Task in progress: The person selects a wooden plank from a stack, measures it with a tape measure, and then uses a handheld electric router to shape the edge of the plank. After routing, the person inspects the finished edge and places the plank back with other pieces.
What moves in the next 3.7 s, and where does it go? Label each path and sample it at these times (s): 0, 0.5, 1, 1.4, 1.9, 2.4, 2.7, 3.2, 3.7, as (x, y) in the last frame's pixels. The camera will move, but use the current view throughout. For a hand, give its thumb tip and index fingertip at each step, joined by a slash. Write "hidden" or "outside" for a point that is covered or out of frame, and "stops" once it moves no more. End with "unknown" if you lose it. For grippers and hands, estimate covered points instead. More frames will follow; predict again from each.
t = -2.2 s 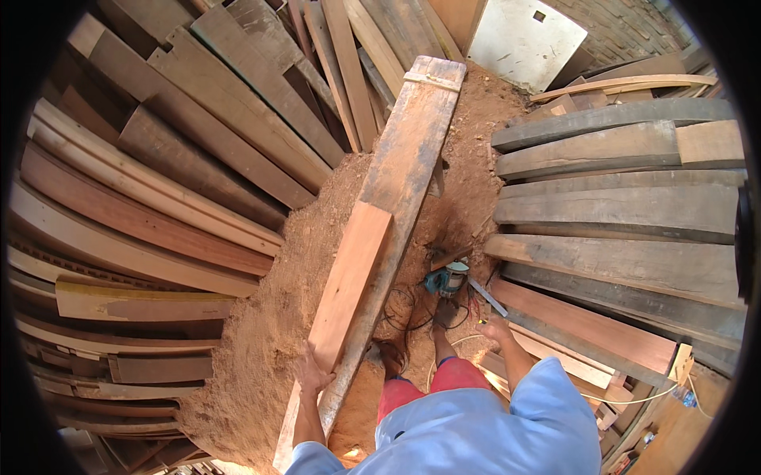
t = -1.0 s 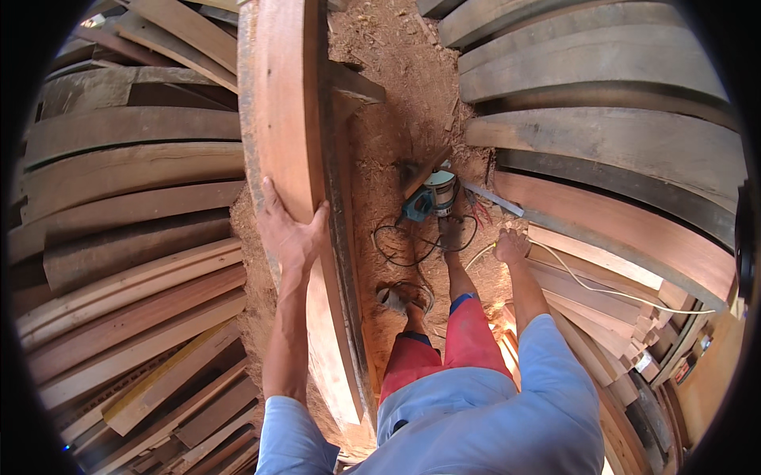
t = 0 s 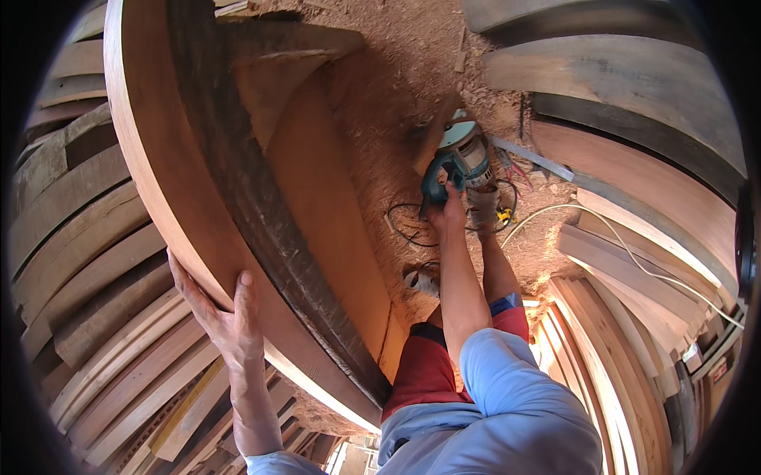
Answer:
long reddish wooden plank: (196, 232) (188, 221) (207, 218) (211, 198) (211, 162) (215, 143) (218, 149) (218, 155) (219, 147)
teal handheld electric router: (458, 160) (471, 161) (474, 155) (404, 122) hidden hidden hidden hidden hidden
left hand: (247, 273)/(173, 249) (237, 275)/(171, 245) (267, 258)/(174, 242) (234, 244)/(192, 237) (238, 239)/(206, 230) (253, 241)/(213, 231) (257, 243)/(218, 233) stops
right hand: (449, 183)/(443, 180) (474, 187)/(467, 181) (475, 159)/(480, 160) (435, 172)/(455, 134) (204, 53)/outside unknown

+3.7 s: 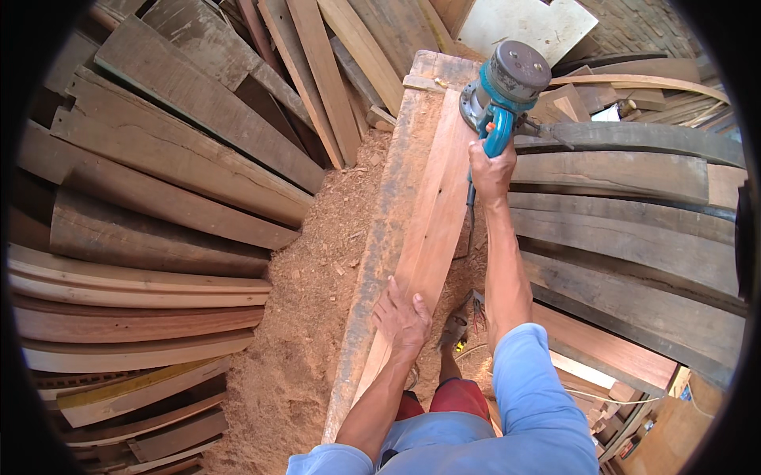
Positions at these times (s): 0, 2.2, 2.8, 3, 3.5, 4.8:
long reddish wooden plank: (427, 243) (425, 248) (420, 258) (417, 256) (417, 258) (410, 270)
teal handheld electric router: (503, 93) (501, 87) (486, 190) (480, 202) (485, 167) (461, 262)
left hand: (417, 297)/(389, 279) (414, 297)/(387, 278) (408, 293)/(385, 275) (409, 294)/(386, 275) (409, 295)/(387, 276) (395, 290)/(382, 277)
right hand: (473, 145)/(486, 130) (473, 137)/(484, 119) (445, 257)/(461, 239) (435, 271)/(451, 255) (444, 237)/(459, 218) (420, 323)/(436, 308)

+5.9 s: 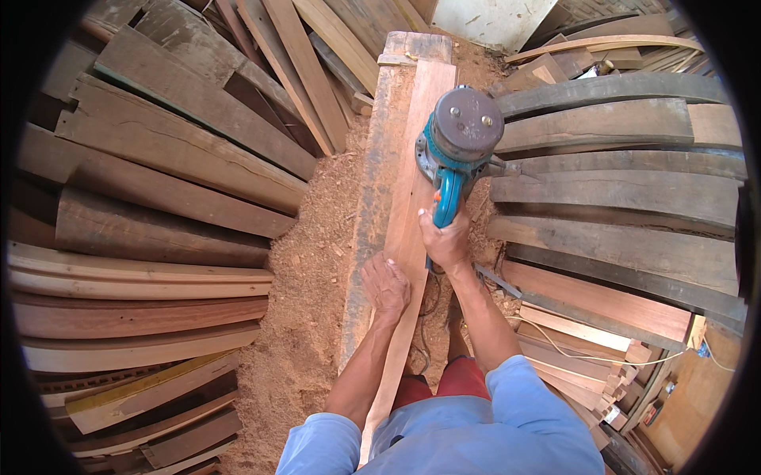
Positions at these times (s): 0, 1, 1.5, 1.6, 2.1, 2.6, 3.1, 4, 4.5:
long reddish wooden plank: (405, 237) (407, 239) (395, 233) (395, 232) (402, 233) (412, 224) (408, 236) (392, 269) (400, 274)
teal handheld electric router: (459, 140) (457, 142) (439, 243) (440, 240) (451, 194) (464, 67) (463, 90) (435, 279) (446, 237)
left hand: (391, 263)/(382, 254) (388, 261)/(379, 250) (388, 260)/(379, 249) (387, 260)/(380, 249) (388, 261)/(379, 250) (389, 265)/(380, 254) (386, 262)/(377, 250) (381, 318)/(371, 311) (381, 322)/(370, 314)
right hand: (424, 211)/(438, 193) (426, 214)/(439, 194) (405, 311)/(419, 295) (403, 306)/(417, 291) (412, 265)/(427, 246) (440, 124)/(449, 104) (438, 148)/(450, 130) (397, 340)/(411, 325) (407, 301)/(420, 285)

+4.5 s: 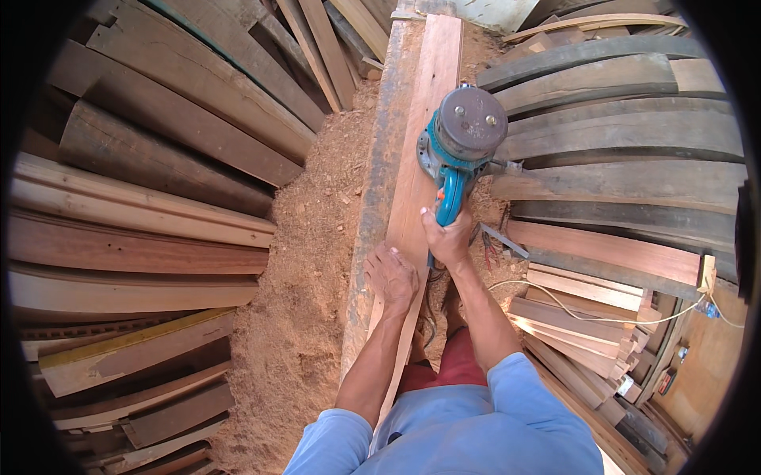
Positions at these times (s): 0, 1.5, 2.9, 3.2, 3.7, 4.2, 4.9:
long reddish wooden plank: (414, 199) (406, 203) (409, 227) (401, 225) (407, 249) (399, 246) (401, 252)
teal handheld electric router: (463, 140) (438, 258) (467, 75) (462, 76) (464, 142) (438, 307) (449, 256)
left hand: (395, 252)/(382, 246) (377, 301)/(370, 294) (399, 325)/(362, 307) (404, 354)/(359, 325) (390, 336)/(365, 324) (387, 328)/(370, 315) (390, 333)/(371, 319)
right hand: (426, 210)/(439, 193) (400, 323)/(413, 310) (435, 128)/(450, 108) (432, 126)/(448, 106) (438, 205)/(451, 182) (407, 362)/(419, 347) (409, 321)/(421, 309)

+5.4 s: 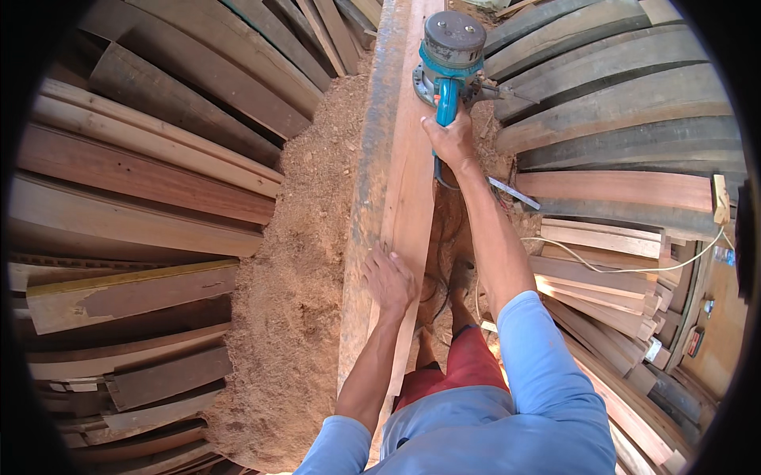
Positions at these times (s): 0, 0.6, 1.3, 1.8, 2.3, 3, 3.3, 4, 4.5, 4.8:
long reddish wooden plank: (411, 178) (410, 178) (401, 177) (401, 188) (412, 188) (403, 196) (405, 209) (393, 217) (403, 231) (394, 228)
teal handheld electric router: (449, 62) (434, 261) (442, 215) (447, 153) (450, 56) (432, 266) (423, 312) (434, 248) (447, 157) (434, 237)
left hand: (394, 255)/(375, 243) (381, 256)/(371, 241) (379, 261)/(372, 247) (386, 254)/(375, 245) (388, 251)/(373, 243) (365, 289)/(360, 280) (374, 333)/(366, 328) (375, 335)/(370, 331) (375, 334)/(368, 329) (373, 333)/(365, 325)
right hand: (424, 120)/(436, 101) (407, 325)/(418, 308) (406, 287)/(418, 270) (415, 228)/(426, 209) (424, 107)/(438, 90) (405, 335)/(418, 316) (393, 372)/(406, 354) (398, 315)/(410, 300) (413, 222)/(428, 196) (406, 307)/(420, 282)

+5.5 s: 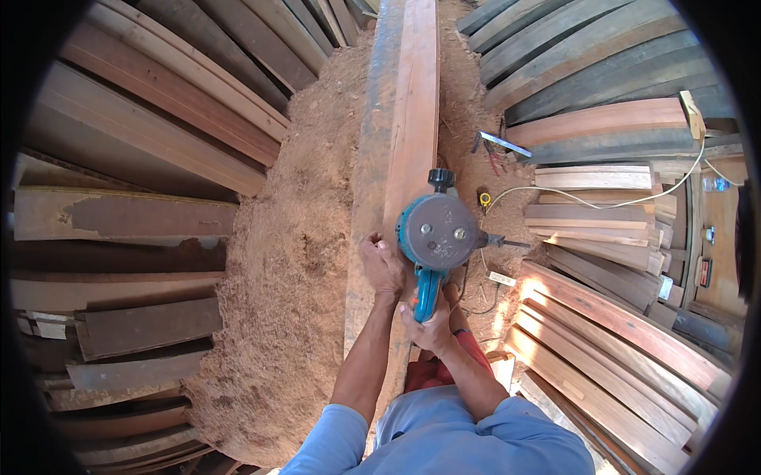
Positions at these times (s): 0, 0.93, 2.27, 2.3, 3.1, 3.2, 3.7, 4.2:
long reddish wooden plank: (414, 137) (405, 148) (412, 156) (412, 156) (398, 171) (398, 173) (409, 174) (410, 172)
teal handheld electric router: (435, 237) (444, 101) (427, 292) (427, 288) (443, 157) (444, 144) (426, 291) (426, 288)
left hand: (381, 241)/(374, 234) (386, 239)/(375, 234) (374, 283)/(377, 273) (374, 283)/(377, 273) (375, 284)/(378, 275) (375, 283)/(378, 274) (373, 279)/(375, 270) (372, 278)/(374, 268)
right hand: (402, 307)/(416, 288) (420, 168)/(430, 148) (397, 353)/(409, 337) (397, 351)/(409, 334) (413, 232)/(424, 210) (415, 218)/(428, 196) (401, 356)/(411, 336) (394, 352)/(403, 336)

